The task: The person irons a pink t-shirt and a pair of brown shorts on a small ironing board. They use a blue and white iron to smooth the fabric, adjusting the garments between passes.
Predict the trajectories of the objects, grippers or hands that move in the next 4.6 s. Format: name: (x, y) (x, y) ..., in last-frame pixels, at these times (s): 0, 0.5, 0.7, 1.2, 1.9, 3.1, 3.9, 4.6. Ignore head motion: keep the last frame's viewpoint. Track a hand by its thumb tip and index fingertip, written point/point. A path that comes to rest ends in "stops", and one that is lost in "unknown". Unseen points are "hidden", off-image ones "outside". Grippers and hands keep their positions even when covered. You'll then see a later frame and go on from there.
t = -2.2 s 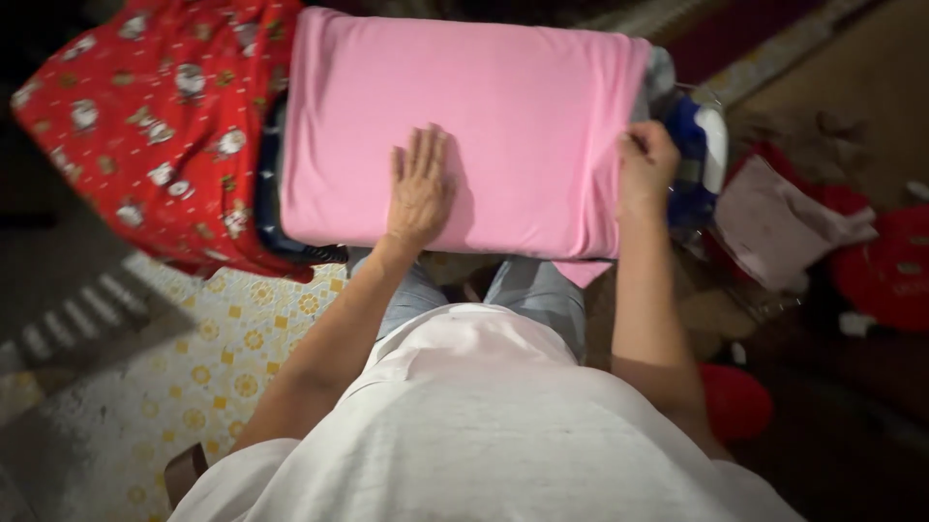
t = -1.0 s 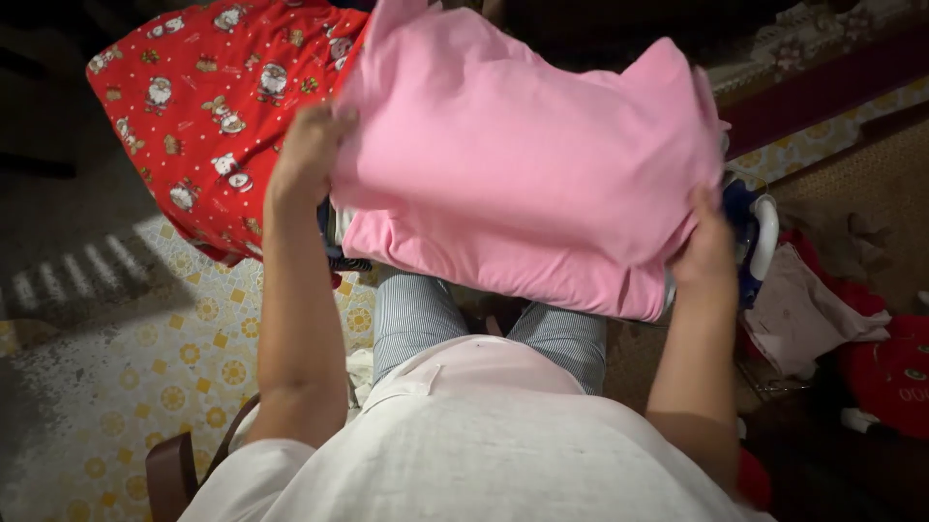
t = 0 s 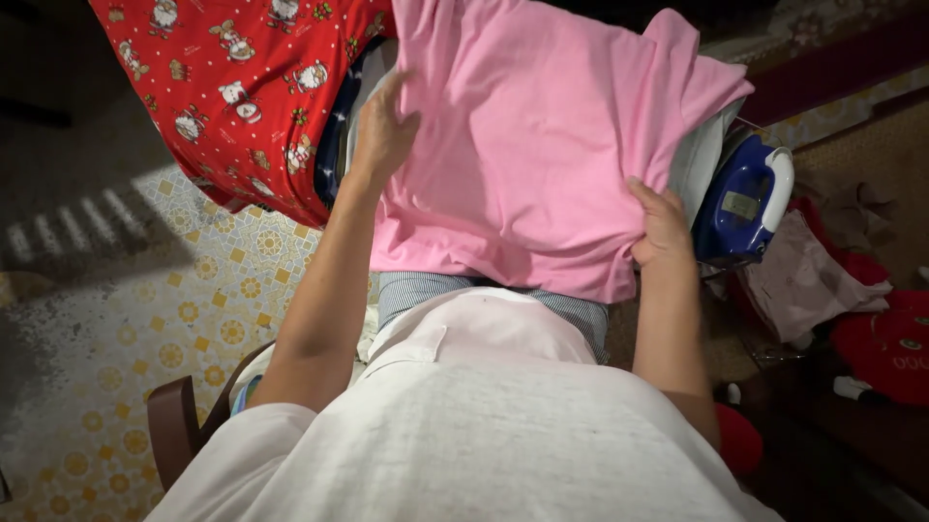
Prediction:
pink t-shirt: (530, 145) (529, 148) (528, 137) (511, 143) (540, 136) (578, 117) (602, 121) (582, 136)
blue and white iron: (745, 203) (745, 203) (745, 203) (745, 203) (745, 203) (745, 203) (807, 239) (656, 176)
left hand: (413, 119)/(411, 75) (446, 59)/(440, 52) (396, 35)/(404, 23) (381, 159)/(373, 131) (591, 184)/(590, 137) (730, 123)/(727, 117) (863, 110)/(859, 80) (576, 151)/(591, 104)
right hand: (630, 184)/(635, 167) (646, 122)/(637, 107) (652, 150)/(665, 114) (618, 222)/(609, 206) (731, 151)/(702, 133) (705, 187)/(698, 155) (831, 234)/(848, 218) (694, 157)/(693, 164)

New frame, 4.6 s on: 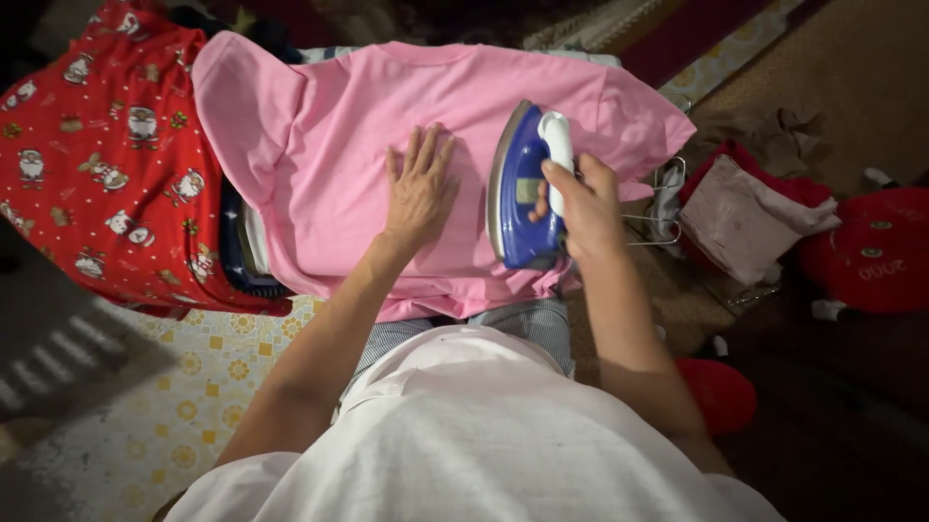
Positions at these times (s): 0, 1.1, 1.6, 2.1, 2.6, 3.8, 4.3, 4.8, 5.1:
pink t-shirt: (436, 171) (436, 171) (417, 179) (410, 179) (422, 198) (397, 154) (414, 153) (436, 170) (432, 164)
blue and white iron: (530, 186) (501, 119) (510, 181) (486, 172) (383, 118) (408, 224) (388, 227) (334, 261) (438, 222)
left hand: (453, 182)/(448, 137) (449, 158)/(440, 119) (366, 112)/(347, 60) (328, 67)/(327, 43) (268, 149)/(200, 119) (222, 204)/(195, 203) (255, 264)/(251, 266) (222, 278)/(225, 272) (324, 260)/(312, 230)
right hand: (544, 165)/(548, 170) (490, 83)/(496, 92) (489, 166)/(494, 169) (456, 151)/(466, 160) (327, 89)/(343, 99) (353, 234)/(369, 234) (331, 239)/(347, 228) (288, 278)/(297, 257) (398, 227)/(407, 212)

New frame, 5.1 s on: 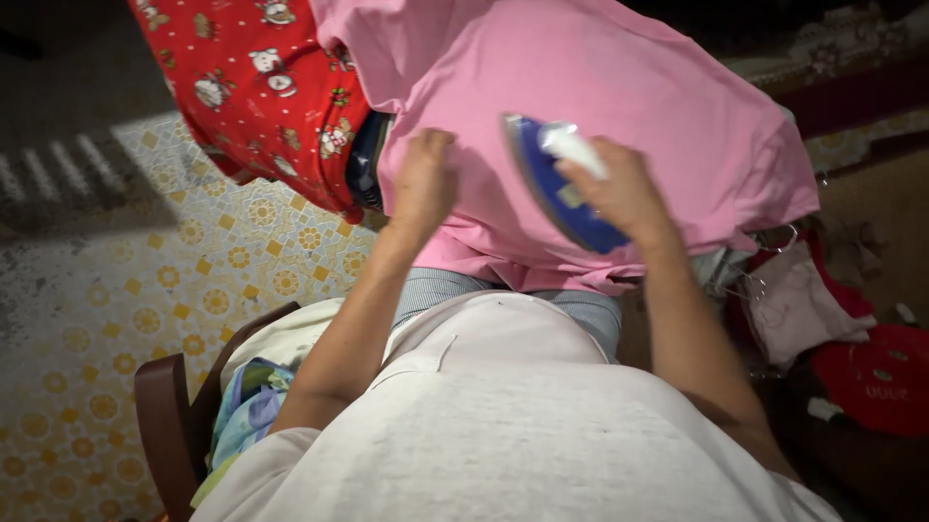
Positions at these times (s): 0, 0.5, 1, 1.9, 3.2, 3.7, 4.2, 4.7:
pink t-shirt: (559, 116) (559, 116) (559, 116) (559, 116) (582, 130) (548, 109) (539, 131) (510, 114)
blue and white iron: (563, 181) (677, 158) (673, 174) (733, 179) (729, 181) (834, 253) (861, 261) (837, 266)
left hand: (448, 171)/(452, 136) (525, 213)/(509, 131) (525, 212)/(509, 131) (597, 207)/(609, 136) (729, 48)/(752, 39) (766, 90)/(773, 76) (649, 88)/(661, 56) (773, 60)/(792, 28)
right hand: (564, 169)/(570, 158) (688, 129)/(686, 136) (690, 145)/(700, 151) (773, 144)/(758, 156) (750, 143)/(749, 164) (864, 227)/(849, 237) (888, 237)/(880, 256) (860, 244)/(852, 261)

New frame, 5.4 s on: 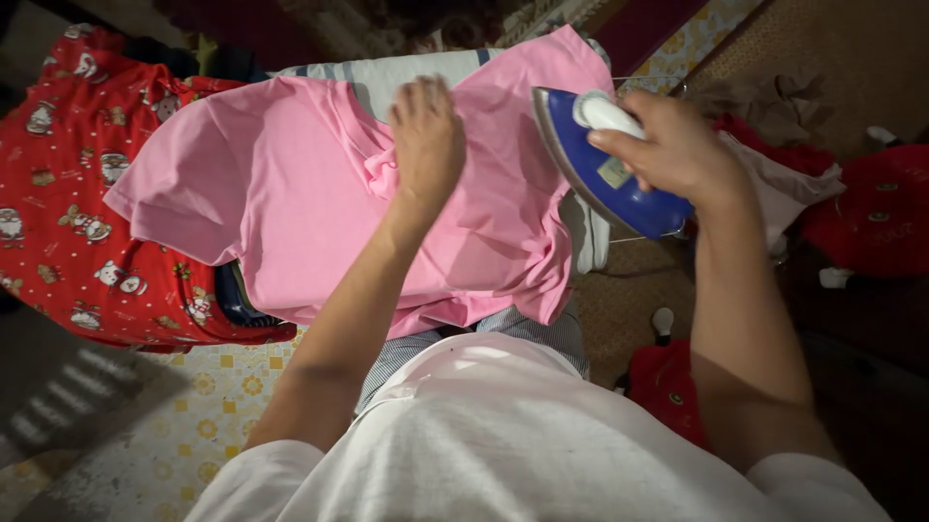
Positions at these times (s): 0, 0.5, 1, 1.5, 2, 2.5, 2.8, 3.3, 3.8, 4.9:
pink t-shirt: (356, 196) (354, 196) (357, 195) (351, 198) (351, 198) (353, 196) (348, 191) (367, 204) (373, 219) (311, 268)
blue and white iron: (610, 162) (497, 106) (591, 159) (502, 107) (569, 125) (532, 118) (632, 164) (637, 163) (633, 174) (651, 177)
left hand: (453, 122)/(435, 84) (429, 124)/(418, 111) (426, 124)/(418, 108) (419, 122)/(413, 104) (418, 119)/(416, 103) (413, 120)/(415, 104) (410, 113)/(411, 99) (496, 141)/(502, 137) (511, 186)/(523, 181) (361, 297)/(347, 280)
right hand: (593, 141)/(610, 130) (472, 71)/(487, 66) (575, 135)/(585, 126) (475, 71)/(489, 55) (548, 98)/(554, 90) (509, 82)/(519, 66) (630, 124)/(636, 135) (644, 118)/(648, 130) (639, 109)/(661, 119) (392, 233)/(340, 204)

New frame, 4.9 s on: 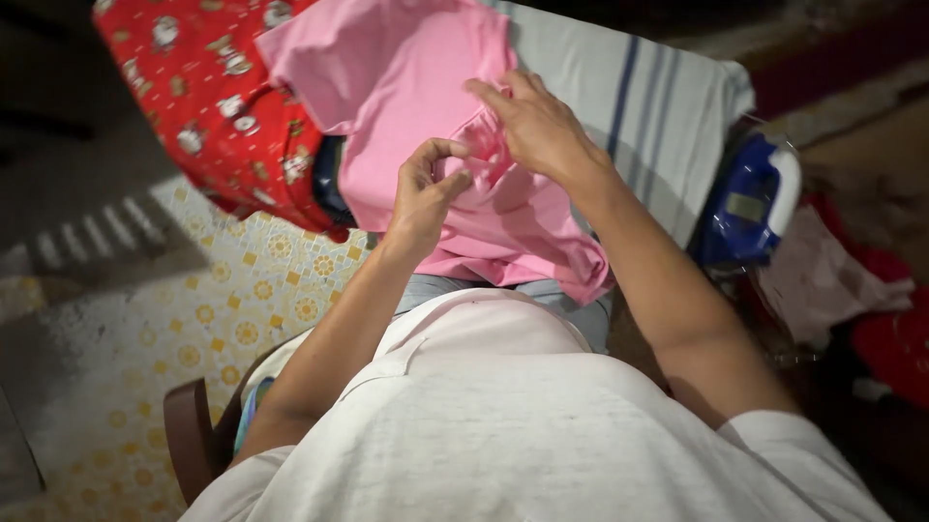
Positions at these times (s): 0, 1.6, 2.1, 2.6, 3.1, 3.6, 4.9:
pink t-shirt: (436, 130) (204, 254) (242, 205) (289, 93) (243, 39) outside (241, 27)
left hand: (470, 175)/(465, 154) (92, 238)/(103, 228) (121, 143)/(111, 142) outside (274, 143)/(257, 120) (85, 144)/(50, 120) (316, 148)/(268, 115)
right hand: (514, 136)/(484, 87) (204, 270)/(199, 265) (221, 181)/(222, 187) (368, 17)/(374, 20) outside outside outside

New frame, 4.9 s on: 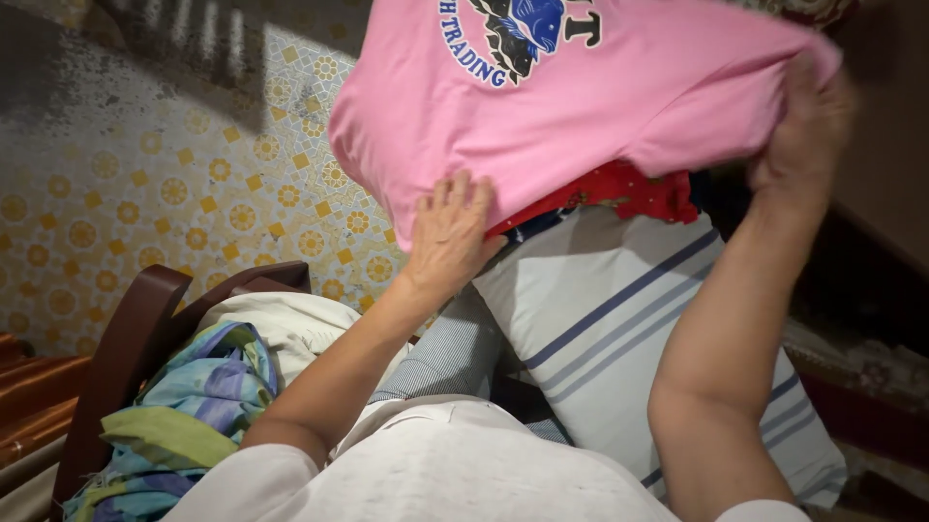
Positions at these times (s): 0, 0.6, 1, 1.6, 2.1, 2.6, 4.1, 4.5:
pink t-shirt: (530, 94) (494, 93) outside stops
left hand: (496, 245)/(481, 188) (537, 245)/(550, 155) (526, 274)/(562, 226) (514, 318)/(548, 274) (584, 514)/outside outside outside outside
right hand: (771, 78)/(762, 76) (721, 129)/(726, 121) (612, 236)/(628, 212) (525, 319)/(572, 299) outside (666, 486)/(685, 484) outside outside

